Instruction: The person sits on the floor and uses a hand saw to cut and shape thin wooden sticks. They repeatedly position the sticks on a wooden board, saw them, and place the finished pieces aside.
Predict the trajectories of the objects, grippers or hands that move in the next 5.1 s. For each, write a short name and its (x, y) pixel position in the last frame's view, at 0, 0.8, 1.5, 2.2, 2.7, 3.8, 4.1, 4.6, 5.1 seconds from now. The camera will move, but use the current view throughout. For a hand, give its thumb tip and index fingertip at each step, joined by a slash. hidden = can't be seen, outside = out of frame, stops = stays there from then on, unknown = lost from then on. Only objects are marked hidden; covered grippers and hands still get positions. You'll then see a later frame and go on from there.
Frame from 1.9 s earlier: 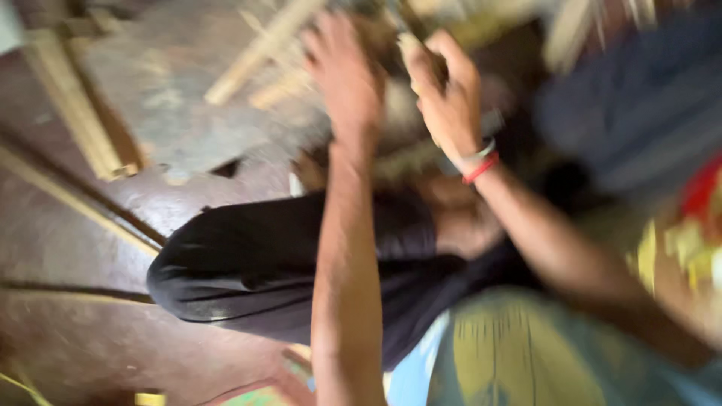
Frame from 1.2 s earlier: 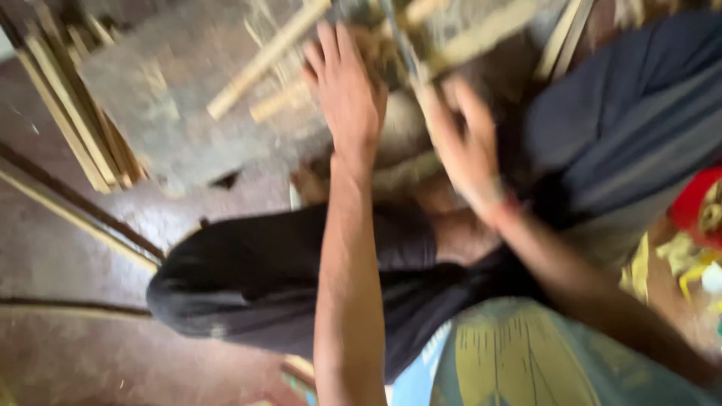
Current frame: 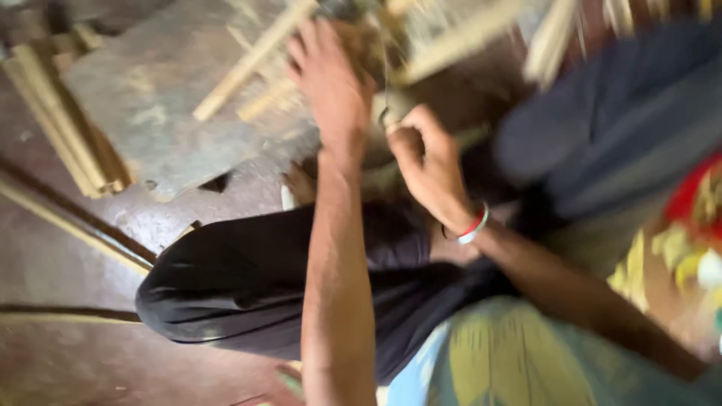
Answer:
hand saw with wrapped handle: (387, 90) (407, 67) (395, 40) (374, 28) (409, 85) (371, 40) (386, 43) (394, 59) (386, 62)
short wooden stick: (282, 92) (344, 52) (348, 58) (334, 74) (347, 60) (334, 78) (347, 82) (341, 57) (332, 65)
left hand: (370, 80)/(347, 35) (341, 56)/(340, 26) (355, 76)/(338, 34) (367, 95)/(335, 47) (345, 63)/(344, 39) (368, 97)/(345, 59) (378, 106)/(353, 64) (352, 79)/(331, 33) (357, 79)/(345, 42)
right hand: (410, 139)/(419, 150) (411, 78)/(406, 84) (406, 69)/(401, 75) (397, 68)/(401, 74) (411, 97)/(404, 91) (406, 99)/(408, 99) (420, 112)/(423, 124) (406, 101)/(407, 112) (413, 110)/(421, 120)

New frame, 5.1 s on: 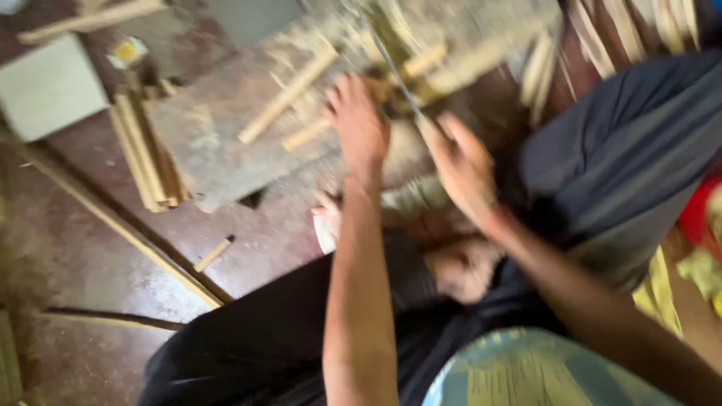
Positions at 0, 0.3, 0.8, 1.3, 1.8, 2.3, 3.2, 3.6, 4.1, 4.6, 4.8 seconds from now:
hand saw with wrapped handle: (406, 92) (411, 89) (420, 96) (400, 59) (423, 91) (402, 61) (426, 110) (415, 104) (425, 114) (421, 104) (399, 72)
short wooden stick: (361, 99) (369, 99) (373, 95) (368, 90) (376, 89) (368, 90) (374, 120) (364, 95) (369, 101) stops
left hand: (382, 111)/(372, 80) (389, 109)/(381, 91) (394, 122)/(373, 84) (391, 113)/(375, 84) (400, 114)/(371, 73) (398, 119)/(384, 88) (388, 117)/(373, 83) (395, 115)/(376, 87) (384, 107)/(377, 86) (394, 115)/(380, 82) (394, 125)/(383, 98)
right hand: (430, 131)/(437, 141) (439, 135)/(447, 145) (430, 127)/(437, 142) (422, 101)/(435, 120) (432, 125)/(434, 132) (426, 110)/(433, 121) (447, 135)/(448, 151) (442, 157)/(448, 164) (461, 171)/(459, 163) (440, 127)/(440, 140) (429, 114)/(434, 128)

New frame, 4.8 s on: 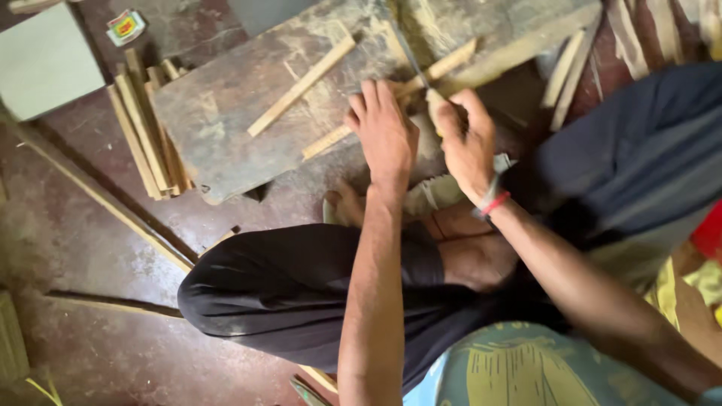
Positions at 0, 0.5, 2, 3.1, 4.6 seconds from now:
hand saw with wrapped handle: (417, 70) (443, 116) (443, 87) (413, 66) (436, 114)
left hand: (407, 123)/(397, 95) (405, 115)/(394, 77) (411, 111)/(404, 88) (393, 110)/(386, 86) (396, 115)/(387, 88)
right hand: (446, 117)/(450, 131) (455, 137)/(452, 139) (462, 122)/(465, 131) (440, 120)/(444, 121) (448, 130)/(447, 129)

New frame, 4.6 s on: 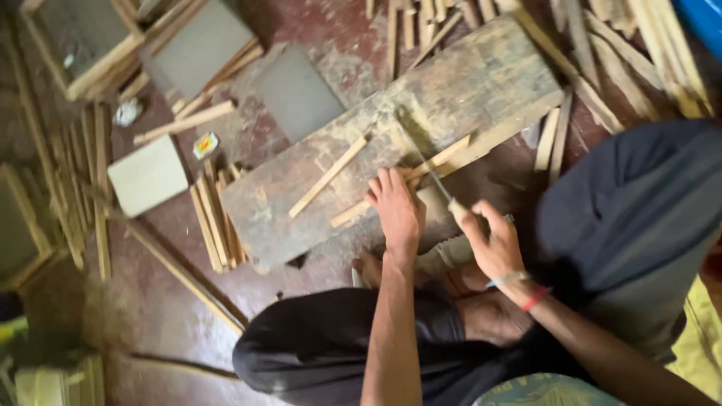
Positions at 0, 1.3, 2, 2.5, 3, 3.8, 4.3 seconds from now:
hand saw with wrapped handle: (438, 183) (432, 152) (439, 163) (438, 163) (433, 151) (448, 170) (465, 167)
short wooden stick: (397, 183) (405, 178) (403, 177) (398, 165) (401, 171) (410, 173) (375, 196)
left hand: (407, 186)/(396, 166) (417, 199)/(406, 173) (412, 182)/(390, 149) (406, 173)/(397, 151) (412, 184)/(396, 155) (408, 181)/(403, 152) (412, 185)/(406, 164)
right hand: (449, 195)/(449, 193) (457, 197)/(458, 196) (456, 188)/(465, 197) (462, 192)/(468, 192) (447, 183)/(455, 190) (452, 183)/(451, 182) (492, 208)/(491, 209)

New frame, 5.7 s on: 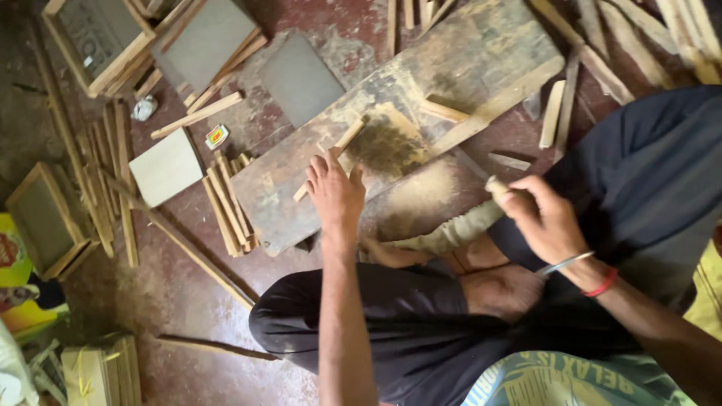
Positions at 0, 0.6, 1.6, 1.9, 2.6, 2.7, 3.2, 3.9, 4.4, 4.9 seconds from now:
hand saw with wrapped handle: (479, 173) (611, 85) outside stops
short straight wooden stick: (334, 155) (352, 140) (315, 129) (315, 126) (319, 129) stops
left hand: (355, 170)/(330, 154) (336, 177)/(319, 168) (313, 168)/(303, 185) (312, 170)/(301, 185) (316, 174)/(304, 184) (317, 175)/(304, 183) (315, 177)/(304, 186) (314, 174)/(305, 185) (315, 172)/(303, 189) (314, 171)/(301, 190)
right hand: (511, 199)/(516, 193) (587, 138)/(586, 142) outside outside outside outside outside outside outside outside

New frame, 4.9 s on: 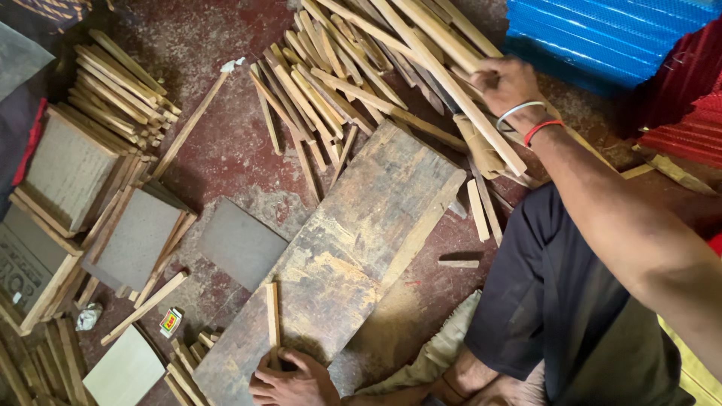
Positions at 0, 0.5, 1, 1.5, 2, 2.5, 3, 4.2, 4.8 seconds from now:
hand saw with wrapped handle: (468, 124) (468, 124) (468, 124) (468, 124) (468, 124) (468, 124) (468, 124) (468, 124) (460, 76)
long thin wooden strip: (389, 39) (389, 39) (389, 39) (389, 39) (389, 39) (431, 64) (426, 56) hidden hidden
long pale wooden strip: (446, 81) (446, 81) (446, 81) (446, 81) (446, 81) (464, 60) (465, 43) (544, 73) (544, 73)
long rough wooden strip: (446, 41) (469, 86) (462, 102) (462, 102) (462, 102) (494, 51) (490, 40) hidden hidden
right hand: (479, 73)/(476, 72) (492, 80)/(488, 56) (478, 74)/(487, 94) (480, 95)/(488, 64) (453, 70)/(476, 44) (494, 73)/(498, 37) (478, 86)/(479, 61) (472, 88)/(482, 63) (455, 108)/(459, 81)

